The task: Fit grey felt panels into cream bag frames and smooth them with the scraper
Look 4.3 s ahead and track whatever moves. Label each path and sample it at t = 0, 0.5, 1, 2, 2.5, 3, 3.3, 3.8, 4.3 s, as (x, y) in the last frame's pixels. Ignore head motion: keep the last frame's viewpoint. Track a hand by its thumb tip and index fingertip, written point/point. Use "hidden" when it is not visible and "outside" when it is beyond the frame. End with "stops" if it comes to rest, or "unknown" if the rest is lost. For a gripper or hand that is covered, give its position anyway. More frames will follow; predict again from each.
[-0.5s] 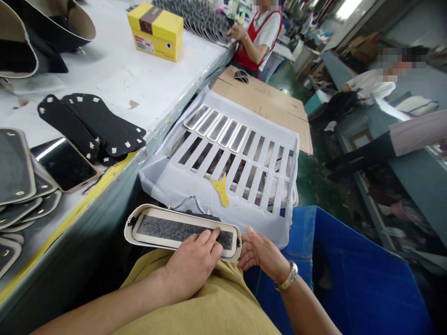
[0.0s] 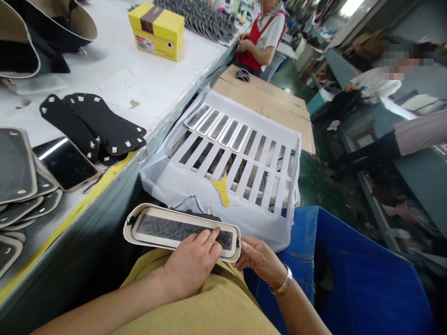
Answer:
cream-lined bag with grey felt base panel: (183, 232) (182, 231) (182, 232) (183, 232) (181, 231) (189, 237) (192, 239) (194, 237) (197, 236)
left hand: (213, 255)/(216, 248) (213, 254)/(216, 248) (212, 256)/(217, 251) (211, 254)/(217, 251) (211, 253)/(216, 251) (214, 259)/(216, 253) (215, 269)/(219, 244) (134, 216)/(127, 220) (136, 215)/(130, 227)
right hand: (240, 241)/(236, 251) (234, 240)/(236, 250) (242, 233)/(238, 250) (232, 244)/(237, 252) (231, 242)/(236, 254) (226, 244)/(236, 254) (227, 246)/(233, 251) (227, 240)/(231, 250) (226, 242)/(231, 251)

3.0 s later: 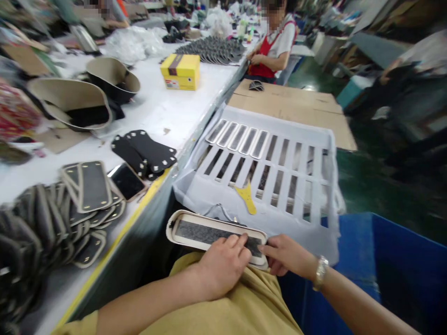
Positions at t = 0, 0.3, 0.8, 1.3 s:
left hand: (242, 261)/(244, 255) (244, 269)/(245, 246) (173, 219)/(168, 223) (173, 220)/(170, 230)

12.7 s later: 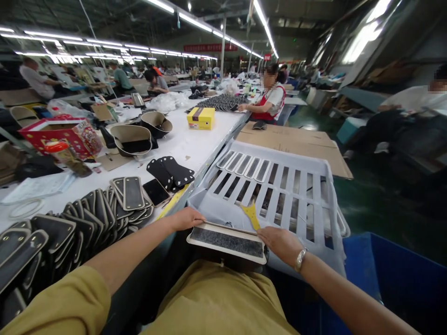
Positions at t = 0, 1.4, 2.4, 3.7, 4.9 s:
left hand: (203, 222)/(207, 224) (200, 223)/(200, 229) (199, 221)/(201, 226) (198, 226)/(203, 233) (199, 232)/(204, 234)
right hand: (260, 237)/(257, 240) (256, 234)/(258, 242) (259, 235)/(259, 242) (260, 239)/(259, 245) (261, 245)/(260, 251)

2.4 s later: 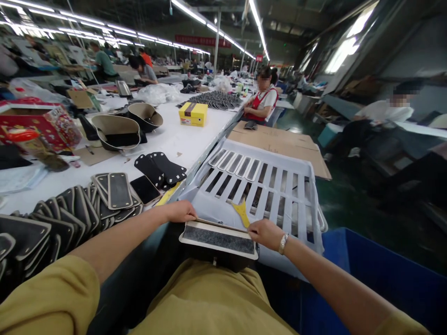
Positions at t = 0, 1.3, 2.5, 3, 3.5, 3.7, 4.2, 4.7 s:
left hand: (194, 220)/(196, 225) (193, 225)/(197, 232) (193, 231)/(198, 233) (192, 228)/(198, 230) (193, 226)/(198, 228) (192, 227)/(199, 229) (192, 228)/(200, 228) (196, 224)/(198, 224)
right hand: (252, 233)/(252, 239) (253, 237)/(252, 242) (254, 242)/(253, 248) (256, 239)/(251, 241) (255, 238)/(250, 240) (255, 238)/(250, 243) (251, 240)/(248, 245) unknown

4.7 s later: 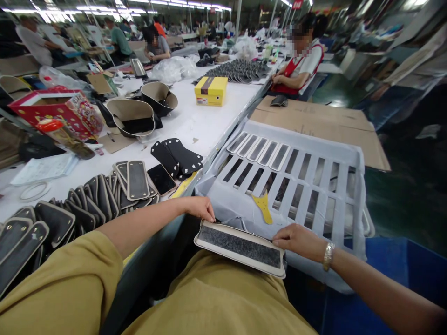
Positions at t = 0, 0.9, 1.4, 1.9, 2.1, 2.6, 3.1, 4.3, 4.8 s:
left hand: (212, 222)/(214, 222) (216, 218)/(218, 223) (238, 223)/(238, 227) (241, 230)/(247, 228) (242, 230)/(248, 229) (246, 229)/(248, 232) (248, 229)/(249, 231) (233, 226)/(240, 224) (226, 222)/(232, 221)

